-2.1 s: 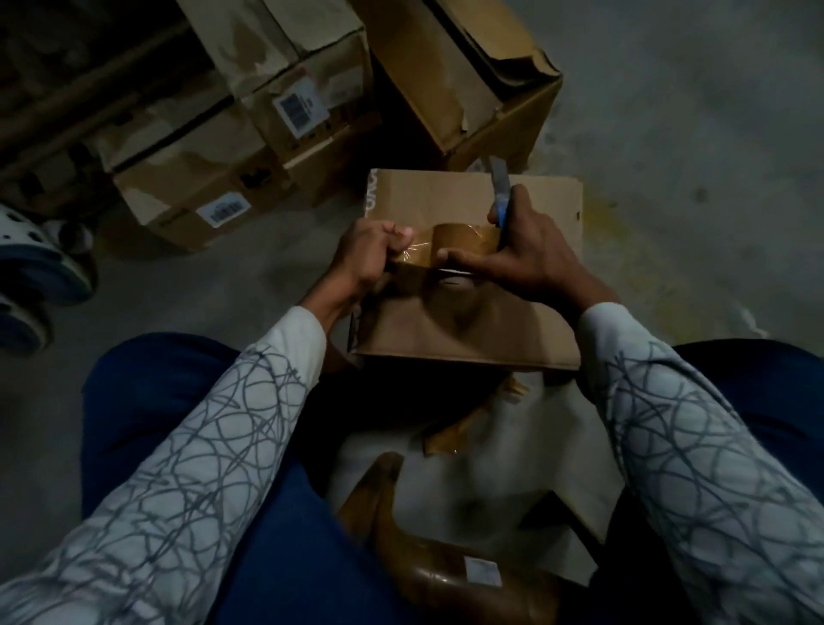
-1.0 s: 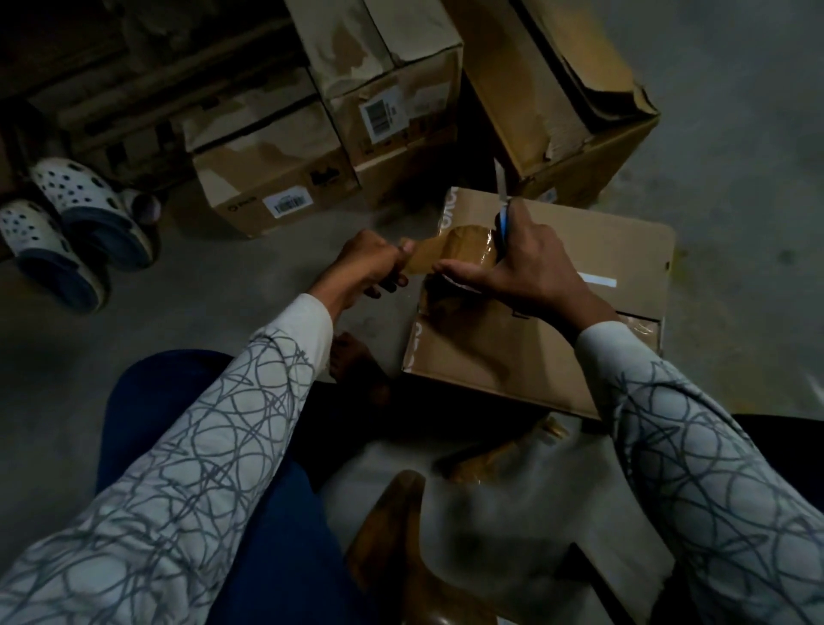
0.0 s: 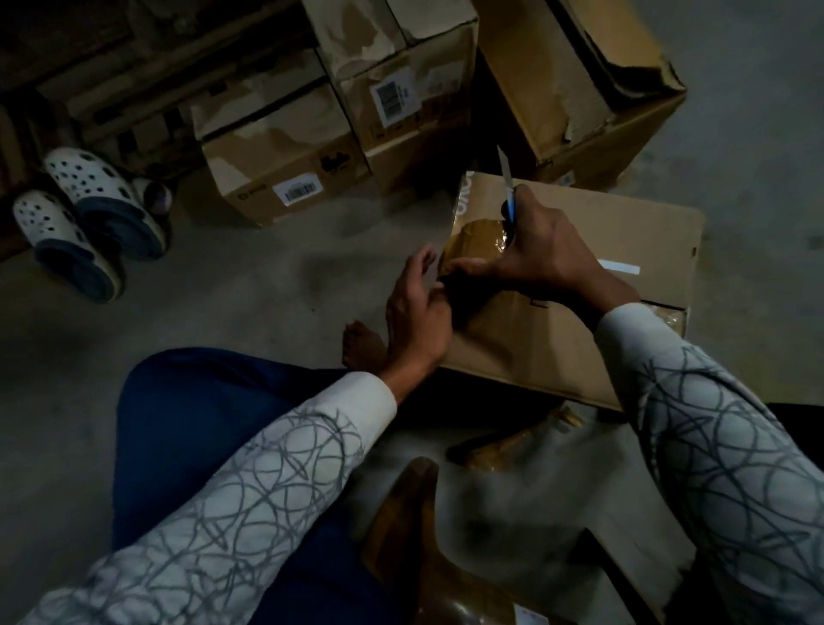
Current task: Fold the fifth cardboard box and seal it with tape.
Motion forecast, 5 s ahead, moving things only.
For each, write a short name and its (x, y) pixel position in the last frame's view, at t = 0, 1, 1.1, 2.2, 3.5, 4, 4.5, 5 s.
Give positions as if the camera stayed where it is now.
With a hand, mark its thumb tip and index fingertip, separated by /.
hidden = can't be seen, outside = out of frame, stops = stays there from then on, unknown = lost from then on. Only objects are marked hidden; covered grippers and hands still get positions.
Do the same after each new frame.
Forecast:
brown cardboard box with a small white label: (569, 286) (567, 291) (567, 291) (562, 289) (547, 300) stops
roll of brown packing tape: (479, 251) (682, 304) (689, 307) (745, 339) (741, 346) (723, 392) (671, 363) (718, 374)
small knife with a blue handle: (509, 191) (705, 231) (713, 235) (782, 270) (687, 311) (673, 382) (660, 409) (661, 393)
right hand: (454, 263)/(498, 216) (633, 286)/(680, 244) unknown

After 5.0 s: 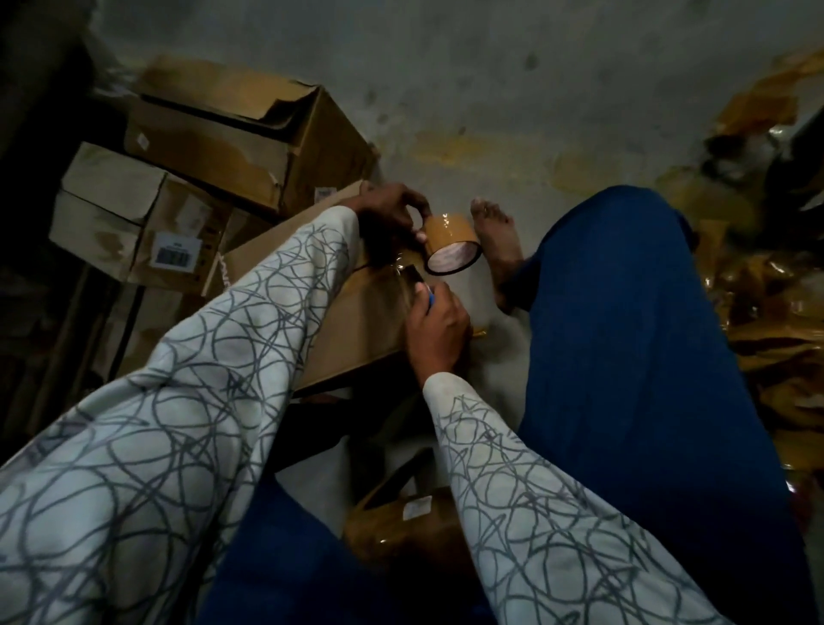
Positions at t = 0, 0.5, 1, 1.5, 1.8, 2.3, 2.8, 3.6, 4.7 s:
roll of brown packing tape: (451, 242) (448, 239) (411, 214) (265, 412) (267, 407) (308, 404) (360, 428) (373, 437) (410, 391)
small knife with a blue handle: (422, 289) (430, 297) (466, 291) (383, 238) (372, 258) (313, 316) (321, 321) stops
left hand: (426, 248)/(430, 229) (427, 241)/(428, 224) (384, 207)/(375, 184) (235, 406)/(228, 391) (255, 406)/(237, 395) (284, 421)/(271, 402) (335, 416)/(332, 403) (334, 424)/(344, 411) (342, 236)/(338, 227)
right hand: (423, 285)/(423, 297) (432, 291)/(433, 299) (458, 285)/(457, 292) (360, 289)/(375, 266) (349, 313)/(376, 287) (293, 363)/(310, 325) (342, 438)/(364, 429) (348, 460)/(361, 426) (374, 389)/(409, 347)

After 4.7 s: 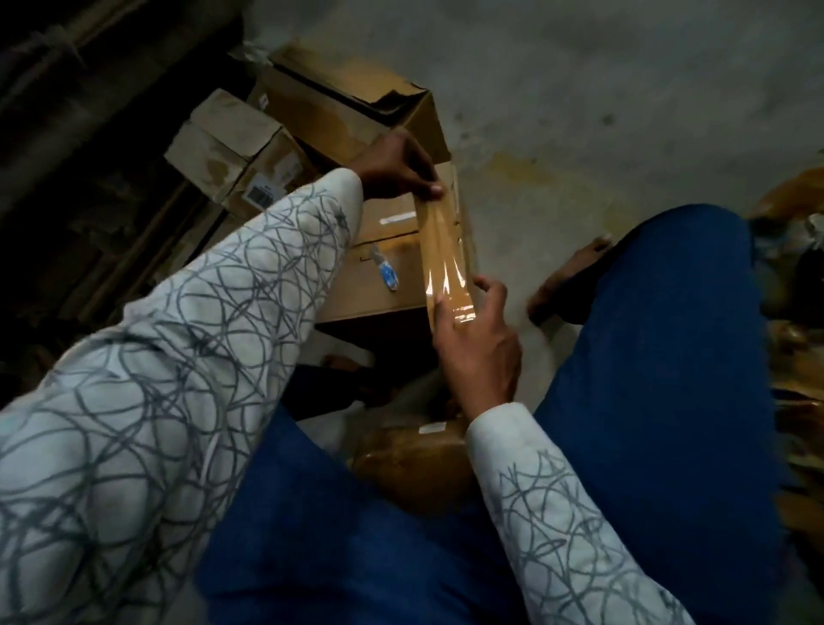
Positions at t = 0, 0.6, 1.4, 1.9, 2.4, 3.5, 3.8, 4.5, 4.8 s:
roll of brown packing tape: (458, 322) (457, 301) (470, 284) (461, 298) (466, 285) (463, 309) (463, 311) (462, 315) (462, 318)
left hand: (438, 187)/(434, 182) (455, 153)/(449, 145) unknown
right hand: (440, 296)/(474, 276) (454, 267)/(475, 244) (463, 260)/(463, 256) (460, 260)/(459, 257) (455, 263)/(459, 258) (465, 298)/(474, 292) (462, 309)/(469, 301) (463, 296)/(475, 290) (461, 300)/(469, 295)

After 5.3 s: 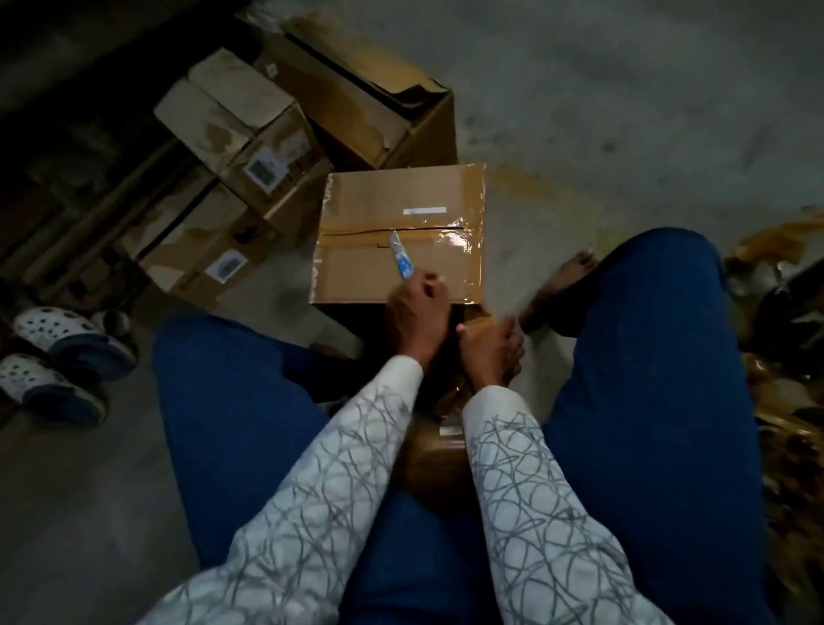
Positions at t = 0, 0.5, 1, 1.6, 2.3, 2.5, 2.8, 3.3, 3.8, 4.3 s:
roll of brown packing tape: (479, 330) (479, 338) (476, 346) (480, 359) (476, 359) (479, 359) (476, 362) (470, 379) (462, 384) (465, 389)
small knife with a blue handle: (400, 256) (398, 256) (399, 286) (482, 338) (521, 303) (517, 282) (471, 293) (463, 304) (501, 290) hidden
left hand: (438, 278)/(435, 277) (413, 266)/(399, 273) (406, 296)/(407, 300) (467, 329)/(475, 337) (476, 332)/(459, 330) (477, 335)/(475, 339) (479, 338)/(474, 340) (477, 359)/(468, 360) (469, 363)/(467, 359) (472, 379)/(463, 377)
right hand: (462, 326)/(506, 315) (480, 339)/(501, 334) (493, 304)/(494, 307) (483, 332)/(477, 334) (528, 323)/(522, 321) (525, 298)/(511, 297) (477, 303)/(473, 309) (467, 313)/(466, 314) (512, 290)/(504, 289) (504, 351)/(507, 336)

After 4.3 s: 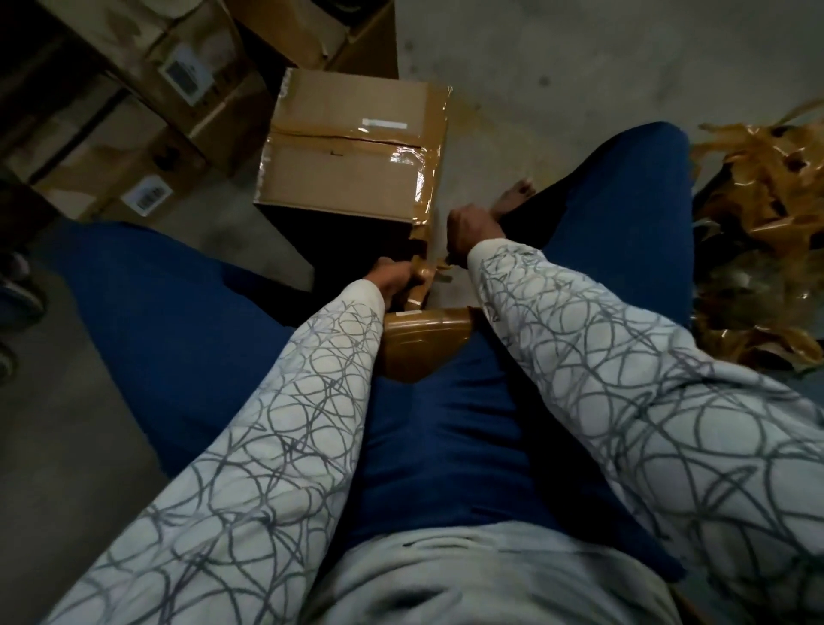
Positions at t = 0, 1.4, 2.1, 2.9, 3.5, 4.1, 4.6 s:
brown cardboard box with a small white label: (354, 147) (354, 150) (375, 107) stops
roll of brown packing tape: (417, 289) (208, 238) (294, 203) (336, 206) (341, 179) (341, 181) (353, 154)
small knife with a blue handle: hidden (460, 186) (510, 141) (353, 212) (354, 148) (347, 142) (352, 101)
left hand: (424, 276)/(414, 280) (233, 214)/(242, 215) (286, 191)/(293, 194) (313, 166)/(311, 185) (288, 165)/(292, 169) (280, 131)/(276, 129) (266, 106)/(267, 113)
right hand: (452, 247)/(455, 235) (410, 201)/(430, 208) (463, 147)/(488, 144) (342, 180)/(348, 187) (334, 167)/(340, 166) (310, 159)/(338, 155) (317, 120)/(342, 122)

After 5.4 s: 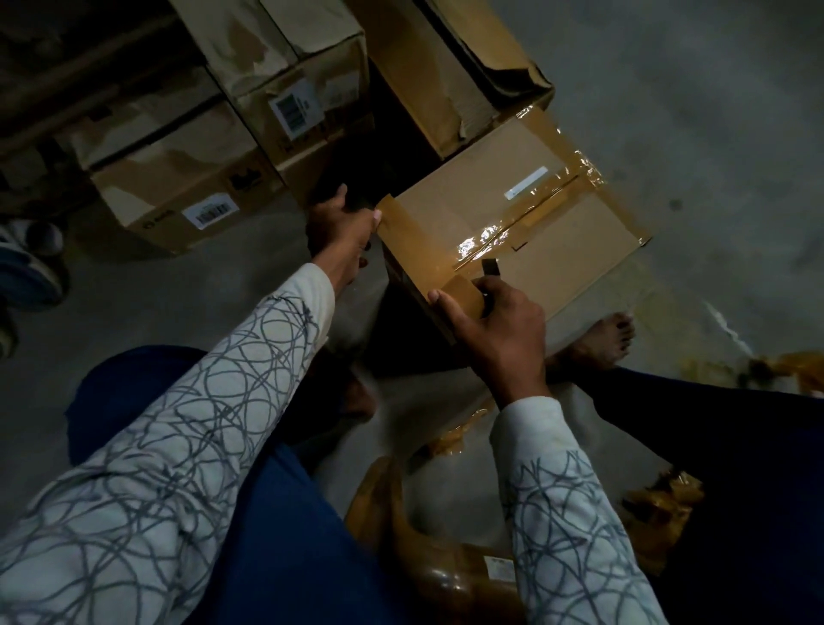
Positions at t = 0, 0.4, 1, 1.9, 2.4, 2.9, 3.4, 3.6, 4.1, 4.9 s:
roll of brown packing tape: (461, 307) (451, 309) (478, 336) (526, 398) (506, 395) (507, 397) (503, 395) (506, 396) (519, 441) (527, 432)
small knife with a blue handle: (491, 273) (475, 283) (509, 319) (557, 374) hidden hidden hidden hidden hidden (528, 331)
left hand: (378, 210)/(351, 187) (376, 212)/(383, 204) (382, 215)/(389, 213) (384, 219)/(391, 215) (431, 244)/(385, 243) (458, 276)/(407, 267) (378, 194)/(388, 200) (401, 214)/(380, 219) (529, 386)/(503, 379) (524, 393)/(542, 423)
right hand: (437, 285)/(466, 279) (423, 298)/(452, 282) (456, 332)/(476, 341) (518, 366)/(531, 405) (506, 334)/(515, 372) (504, 334)/(517, 384) (497, 334)/(510, 379) (498, 333)/(512, 378) (527, 359)/(521, 398) (521, 358)/(534, 348)

